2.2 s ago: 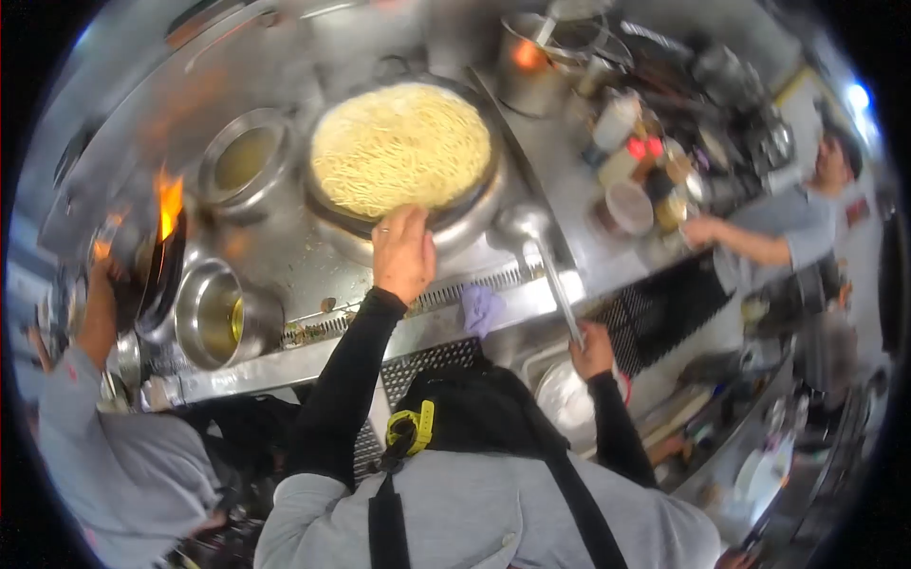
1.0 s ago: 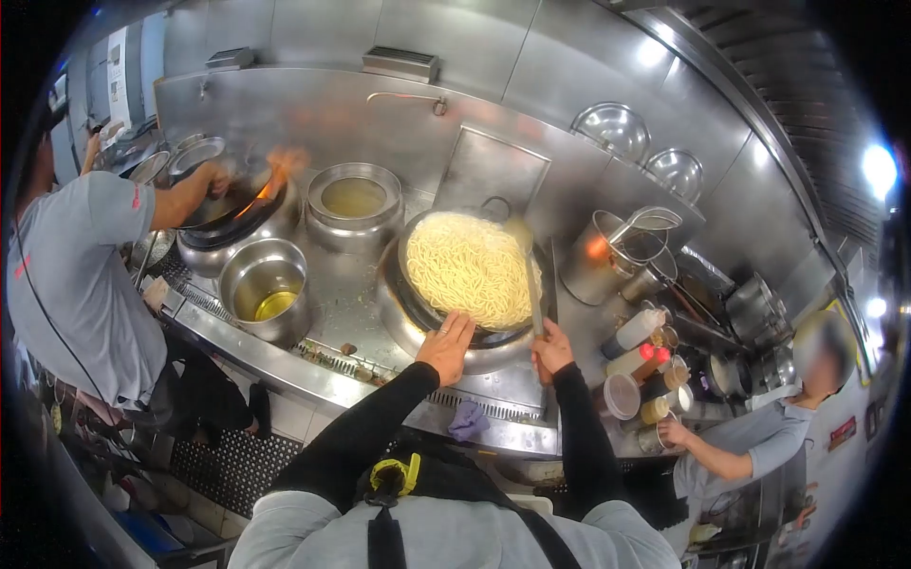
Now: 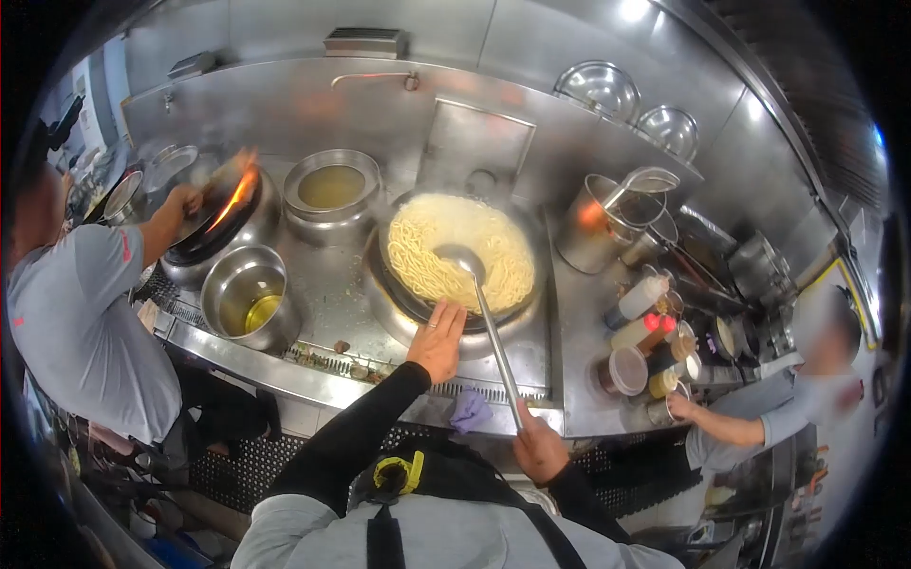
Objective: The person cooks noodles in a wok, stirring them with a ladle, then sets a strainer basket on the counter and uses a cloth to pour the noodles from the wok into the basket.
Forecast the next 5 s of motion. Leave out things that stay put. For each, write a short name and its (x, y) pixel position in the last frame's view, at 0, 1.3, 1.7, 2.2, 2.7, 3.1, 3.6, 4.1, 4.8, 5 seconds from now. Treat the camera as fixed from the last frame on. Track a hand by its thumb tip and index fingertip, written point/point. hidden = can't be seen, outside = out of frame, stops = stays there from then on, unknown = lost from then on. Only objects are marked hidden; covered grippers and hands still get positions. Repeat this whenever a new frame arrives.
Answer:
long steel ladle with wooden handle: (491, 330) (532, 284) (561, 334) (520, 297) (481, 267) (543, 279) (533, 328) (543, 295) (518, 349) (509, 325)
right hand: (523, 438)/(526, 396) (601, 347)/(580, 317) (625, 422)/(615, 384) (568, 385)/(564, 348) (551, 305)/(528, 286) (615, 342)/(593, 318) (566, 425)/(570, 387) (550, 357)/(561, 330) (524, 441)/(536, 403) (527, 414)/(536, 375)

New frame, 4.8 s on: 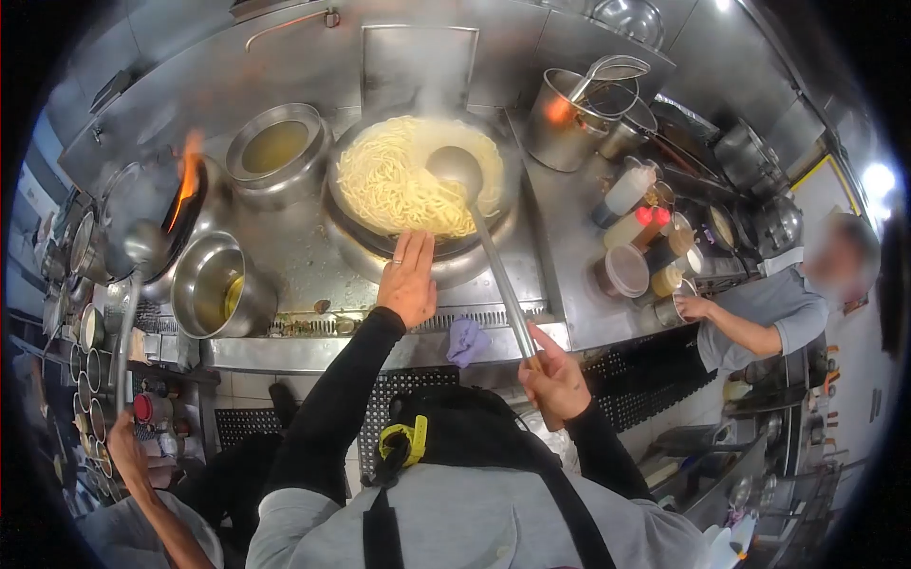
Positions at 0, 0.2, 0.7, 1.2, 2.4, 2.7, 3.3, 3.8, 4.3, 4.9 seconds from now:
long steel ladle with wooden handle: (497, 270) (482, 245) (492, 226) (486, 240) (449, 160) (467, 207) (519, 262) (523, 235) (506, 208) (551, 273)
right hand: (524, 375)/(530, 327) (522, 343)/(524, 296) (503, 263)/(505, 237) (510, 309)/(512, 271) (529, 189)/(492, 171) (579, 268)/(539, 234) (596, 354)/(581, 315) (578, 321)/(568, 280) (534, 280)/(534, 244) (533, 361)/(541, 344)

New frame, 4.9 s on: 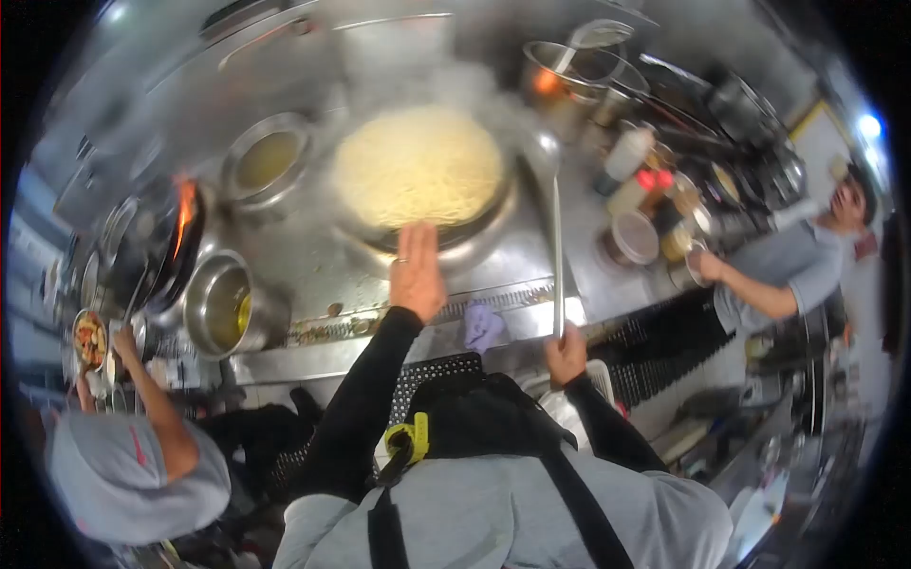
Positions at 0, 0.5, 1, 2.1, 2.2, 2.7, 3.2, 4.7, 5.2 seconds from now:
long steel ladle with wooden handle: (558, 249) (560, 304) (552, 308) (554, 315) (554, 305) (556, 318) (553, 338) stops
steel oil pot: (232, 303) (232, 303) (230, 303) (219, 279) (219, 263) (414, 113) (593, 150) hidden hidden
white plastic strainer basket: (587, 398) (587, 398) (587, 398) (587, 398) (587, 398) (587, 398) (587, 398) (573, 424) (537, 406)
steel bowl with white powder: (567, 418) (567, 418) (567, 418) (567, 418) (567, 418) (567, 418) (567, 418) (584, 424) (589, 434)
left hand: (428, 272)/(428, 226) (426, 273)/(420, 234) (231, 339)/(260, 343) (205, 331)/(225, 338) (196, 324)/(218, 333) (373, 168)/(397, 199) (590, 168)/(586, 186) (533, 385)/(533, 373) (496, 399)/(490, 397)
right hand: (550, 339)/(556, 321) (561, 381)/(571, 364) (511, 374)/(516, 349) (531, 375)/(536, 358) (545, 366)/(550, 352) (596, 386)/(600, 373) (606, 470)/(614, 466) (553, 463)/(550, 462) (557, 489)/(554, 487)

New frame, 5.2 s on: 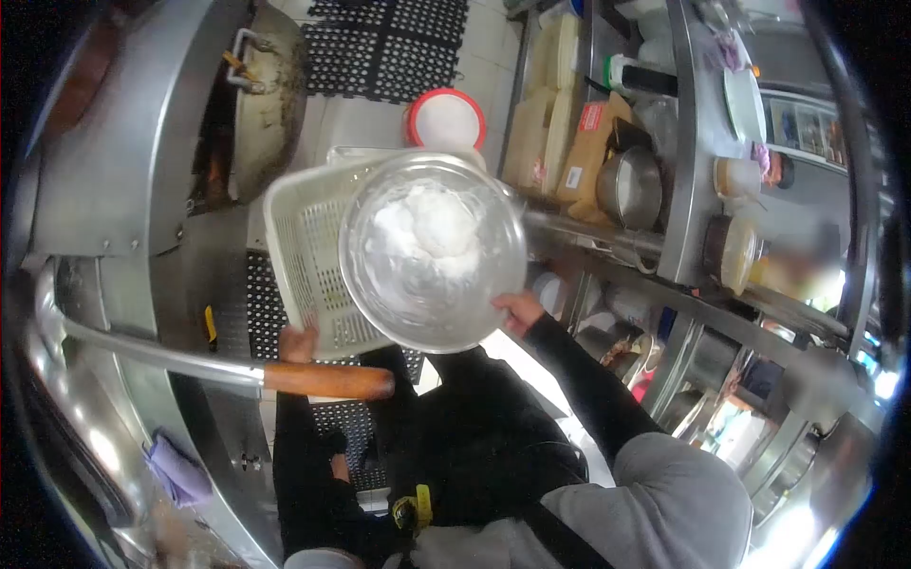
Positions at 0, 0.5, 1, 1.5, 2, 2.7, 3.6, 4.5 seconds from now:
white plastic strainer basket: (349, 259) (367, 361) (361, 408) (367, 482) outside outside outside outside
steel bowl with white powder: (433, 252) (478, 213) (380, 212) (364, 195) stops
left hand: (313, 325)/(309, 326) (353, 447)/(348, 442) (394, 482)/(387, 477) (414, 516)/(410, 511) outside outside/(222, 568) outside outside
right hand: (496, 303)/(490, 299) (536, 255)/(533, 249) (432, 245)/(436, 248) (413, 388)/(409, 378) outside outside unknown

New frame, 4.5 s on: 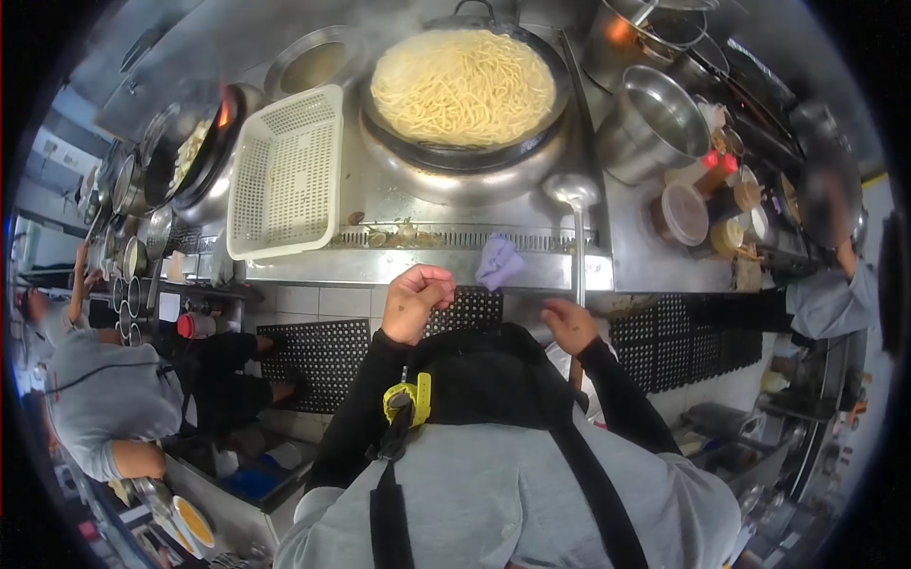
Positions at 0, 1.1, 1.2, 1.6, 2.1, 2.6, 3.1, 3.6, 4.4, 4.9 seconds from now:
long steel ladle with wooden handle: (579, 270) (579, 270) (579, 270) (579, 270) (579, 270) (579, 270) (579, 270) (579, 269) (491, 96) (459, 79)
left hand: (446, 284)/(445, 277) (355, 223)/(347, 217) (360, 223)/(351, 220) (365, 209)/(354, 206) (382, 213)/(374, 198) (476, 260)/(466, 267) (481, 279)/(477, 277) (469, 265)/(469, 259) (395, 305)/(395, 303) (382, 392)/(379, 400)
right hand: (545, 312)/(546, 307) (514, 312)/(527, 304) (512, 312)/(525, 301) (515, 311)/(526, 300) (521, 315)/(527, 301) (515, 322)/(524, 314) (511, 322)/(521, 318) (566, 334)/(580, 326) (485, 126)/(485, 102) (467, 91)/(463, 93)

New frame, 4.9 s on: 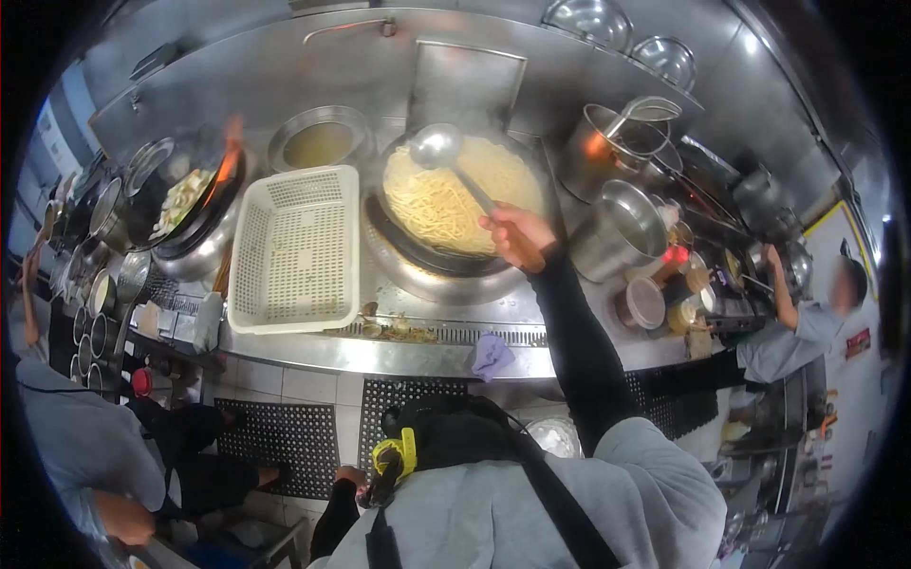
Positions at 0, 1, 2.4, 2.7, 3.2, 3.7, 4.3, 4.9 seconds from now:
long steel ladle with wooden handle: (477, 192) (479, 191) (572, 346) (559, 364) (557, 356) (558, 357) (560, 360) (588, 221)
purple cloth: (492, 356) (492, 356) (492, 356) (492, 356) (488, 339) (421, 320) (422, 279) (452, 256)
left hand: (365, 477)/(362, 485) (360, 452)/(358, 461) (235, 318)/(227, 310) (396, 329)/(394, 319) (496, 362)/(489, 345) (406, 305)/(433, 308) (398, 256)/(427, 259) (454, 240)/(462, 245)
right hand: (498, 210)/(491, 210) (503, 206)/(488, 210) (547, 420)/(563, 400) (552, 425)/(567, 403) (545, 420)/(563, 398) (546, 420)/(560, 404) (548, 418)/(562, 408) (586, 294)/(595, 291)

